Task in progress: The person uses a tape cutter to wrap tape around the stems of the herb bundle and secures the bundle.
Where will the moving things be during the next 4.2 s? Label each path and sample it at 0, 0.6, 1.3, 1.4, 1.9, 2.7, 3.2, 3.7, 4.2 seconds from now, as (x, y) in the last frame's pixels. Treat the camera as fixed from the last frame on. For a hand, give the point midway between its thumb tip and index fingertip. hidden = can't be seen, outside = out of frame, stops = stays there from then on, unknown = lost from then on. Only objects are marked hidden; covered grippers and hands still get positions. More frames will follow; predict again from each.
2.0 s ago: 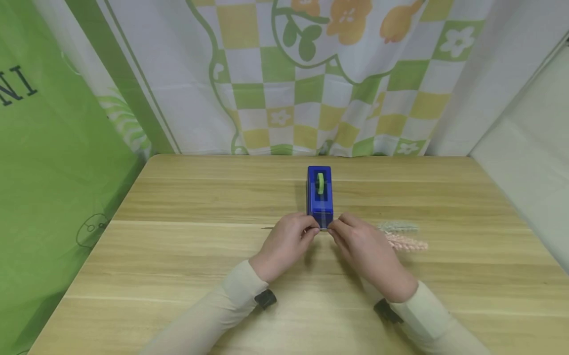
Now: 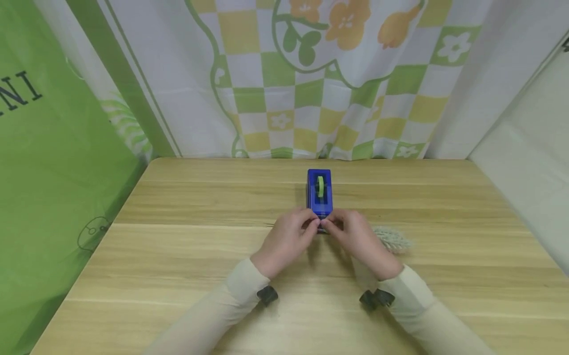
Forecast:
green and pink herb bundle: (388, 239) (389, 234) (387, 229) (387, 228) (387, 225) (386, 227) (389, 229) stops
left hand: (323, 223) (322, 210) (323, 211) (323, 211) (323, 211) (322, 210) (318, 214) (324, 231) (323, 232)

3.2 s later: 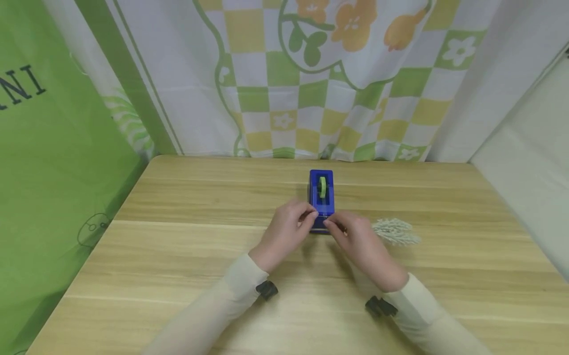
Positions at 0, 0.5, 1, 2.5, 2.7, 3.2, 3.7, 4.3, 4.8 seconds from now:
green and pink herb bundle: (391, 231) (395, 232) (394, 232) (398, 234) (399, 233) (403, 242) (403, 248) stops
left hand: (321, 215) (327, 232) stops
right hand: (328, 226) (330, 226) (330, 228) (330, 235) stops

